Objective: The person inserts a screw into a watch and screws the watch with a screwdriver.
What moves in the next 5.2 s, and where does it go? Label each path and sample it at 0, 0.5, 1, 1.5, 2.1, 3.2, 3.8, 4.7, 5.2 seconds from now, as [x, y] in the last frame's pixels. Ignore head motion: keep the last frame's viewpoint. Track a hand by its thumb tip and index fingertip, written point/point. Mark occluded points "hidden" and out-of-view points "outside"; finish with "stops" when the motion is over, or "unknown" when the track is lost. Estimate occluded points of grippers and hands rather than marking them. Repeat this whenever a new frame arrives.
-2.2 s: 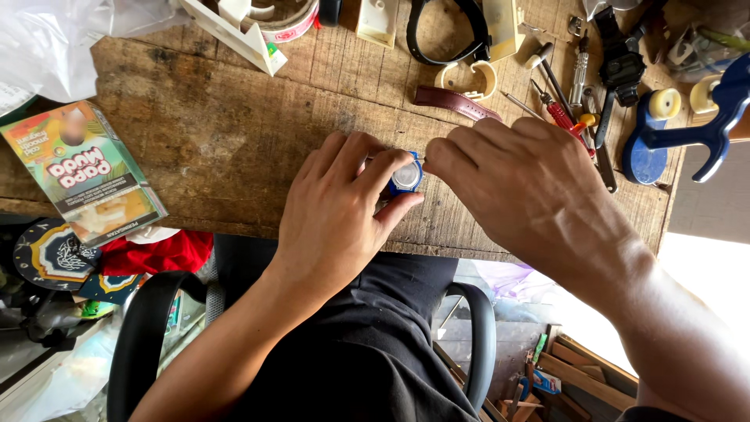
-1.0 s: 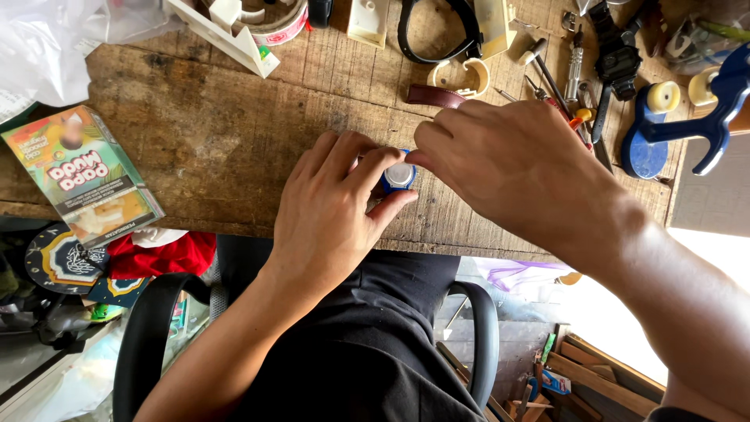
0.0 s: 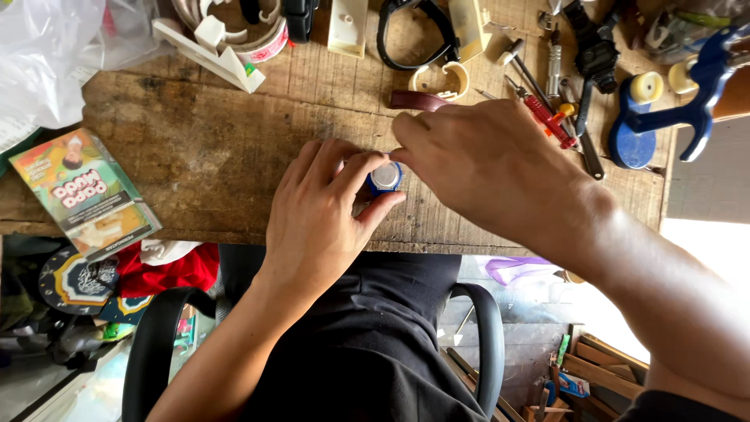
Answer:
blue watch case with silver back: [386, 175] [386, 167] [389, 165] [391, 159] [394, 159] [382, 163] stops
small black screwdriver: hidden [480, 171] [472, 175] [470, 171] [469, 177] [446, 175] stops
left hand: [403, 190]/[382, 166] [420, 198]/[376, 156] [392, 184]/[383, 147] [401, 181]/[381, 146] [402, 179]/[384, 144] [392, 184]/[375, 156] stops
right hand: [399, 152]/[427, 152] [450, 175]/[457, 142] [443, 173]/[448, 163] [443, 172]/[445, 161] [446, 173]/[448, 161] [408, 173]/[405, 167] [420, 172]/[412, 163] [418, 174]/[417, 163] [411, 175]/[404, 167]

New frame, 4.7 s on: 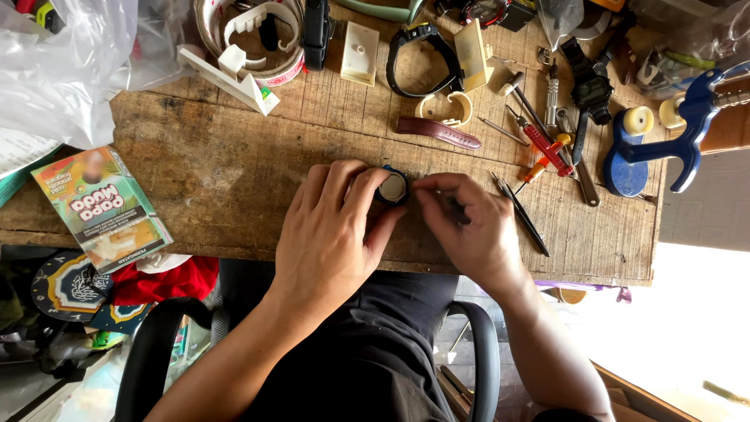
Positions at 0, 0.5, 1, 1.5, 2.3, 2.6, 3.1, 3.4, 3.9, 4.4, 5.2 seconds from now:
blue watch case with silver back: [393, 188] [391, 188] [389, 188] [389, 189] [404, 164] [411, 164] [412, 161] [404, 157] [401, 157] stops
small black screwdriver: [452, 204] [452, 202] [453, 203] hidden hidden hidden hidden hidden [460, 145] stops
colorful Papa Muda packet: [101, 209] [101, 209] [101, 209] [101, 209] [105, 204] [145, 149] [144, 126] stops
left hand: [399, 207]/[383, 178] [401, 207]/[382, 178] [400, 210]/[379, 183] [399, 207]/[378, 185] [417, 191]/[402, 125] [425, 216]/[392, 147] [399, 182]/[392, 149] [391, 181]/[378, 146] [388, 186]/[374, 149] [384, 188]/[373, 148] [381, 186]/[371, 149]
right hand: [421, 197]/[421, 187] [415, 198]/[409, 190] [412, 197]/[408, 192] [413, 197]/[409, 192] [451, 140]/[451, 133] [438, 144]/[442, 126] [428, 159]/[427, 147] [425, 156]/[424, 150] [422, 157]/[418, 146] [418, 157]/[417, 148] [416, 154]/[416, 143]

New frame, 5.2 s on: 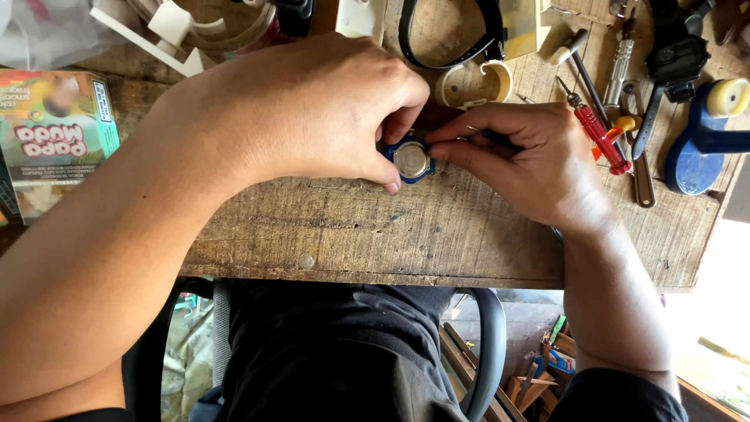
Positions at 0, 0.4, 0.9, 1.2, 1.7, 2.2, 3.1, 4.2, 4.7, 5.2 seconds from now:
small black screwdriver: [495, 138] [494, 139] [493, 138] [521, 110] [520, 100] [487, 112] [468, 116] [468, 122] [463, 134] [460, 139]
left hand: [388, 194]/[376, 147] [390, 192]/[378, 147] [392, 192]/[379, 146] [394, 194]/[380, 147] [400, 200]/[403, 141] [401, 193]/[406, 146] [401, 189]/[405, 150] [403, 189]/[419, 143] [405, 189]/[416, 145] [408, 187]/[406, 147]
right hand: [434, 152]/[435, 139] [435, 154]/[434, 140] [438, 154]/[438, 141] [530, 126]/[521, 90] [523, 113]/[542, 102] [489, 124]/[478, 103] [468, 124]/[472, 99] [445, 135]/[461, 103] [449, 146]/[459, 111] [475, 136]/[462, 96]

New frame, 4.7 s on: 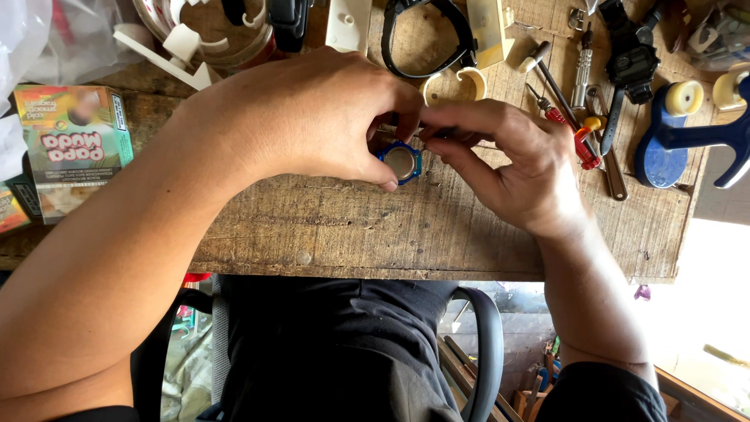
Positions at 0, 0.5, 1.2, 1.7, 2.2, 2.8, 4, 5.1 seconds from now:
small black screwdriver: [441, 134] [437, 138] [437, 143] [455, 133] [448, 143] [436, 147] [440, 146] [458, 131]
right hand: [429, 146]/[435, 113] [451, 135]/[436, 100] [456, 141]/[433, 116] [434, 143]/[455, 119] [451, 144]/[450, 132] [405, 148]/[421, 136] [450, 133]/[443, 129] [455, 139]/[440, 132]

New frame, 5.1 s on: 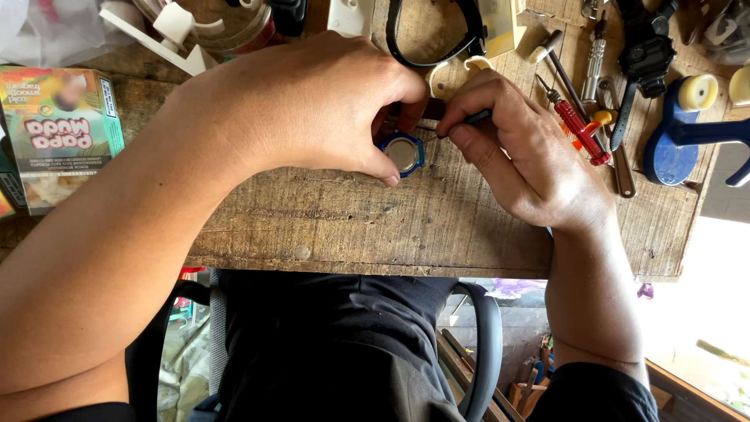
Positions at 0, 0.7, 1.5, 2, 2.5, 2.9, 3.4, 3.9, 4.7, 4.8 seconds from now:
small black screwdriver: [466, 122] [462, 132] [462, 126] [462, 126] [455, 133] [464, 128] [487, 171] [491, 176] [488, 147] [482, 144]
tiny screw: hidden hidden hidden hidden hidden hidden [439, 182] [439, 184] [429, 145] [422, 143]
left hand: [388, 184]/[398, 134] [393, 176]/[394, 140] [395, 169]/[394, 143] [394, 169]/[393, 140] [389, 181]/[406, 139] [390, 177]/[404, 136] [395, 183]/[389, 124] stops
right hand: [462, 130]/[447, 123] [449, 136]/[433, 132] [451, 131]/[434, 129] [446, 132]/[427, 128] [426, 150]/[422, 133] [432, 142]/[431, 130] [442, 193]/[435, 173] [446, 189]/[445, 176] [442, 150]/[440, 134] [435, 148]/[433, 135]

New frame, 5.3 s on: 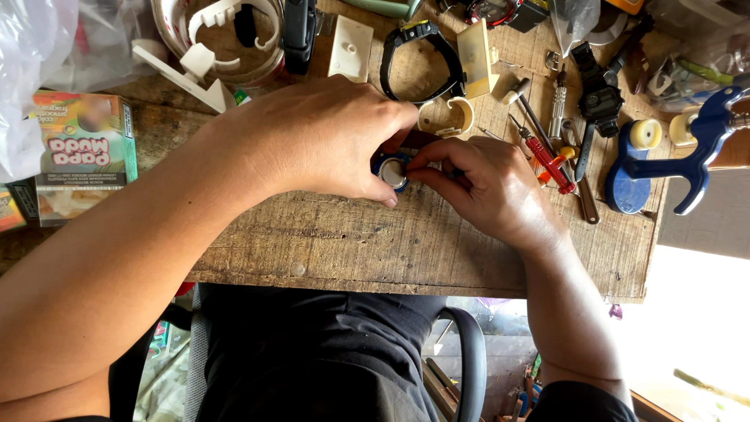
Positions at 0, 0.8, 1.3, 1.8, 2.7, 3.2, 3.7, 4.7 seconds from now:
small black screwdriver: [457, 175] [463, 186] [462, 189] [460, 192] [463, 177] [461, 147] [445, 150] [441, 159]
left hand: [389, 208]/[390, 147] [385, 208]/[383, 152] [384, 207]/[377, 154] [383, 208]/[377, 155] [383, 207]/[378, 154] [383, 207]/[376, 156] [384, 206]/[379, 154] [383, 204]/[382, 154]
right hand: [416, 174]/[418, 162] [415, 181]/[411, 171] [416, 185]/[411, 174] [415, 184]/[412, 176] [416, 184]/[412, 161] [457, 155]/[439, 139] [444, 159]/[444, 138] [422, 172]/[438, 149]

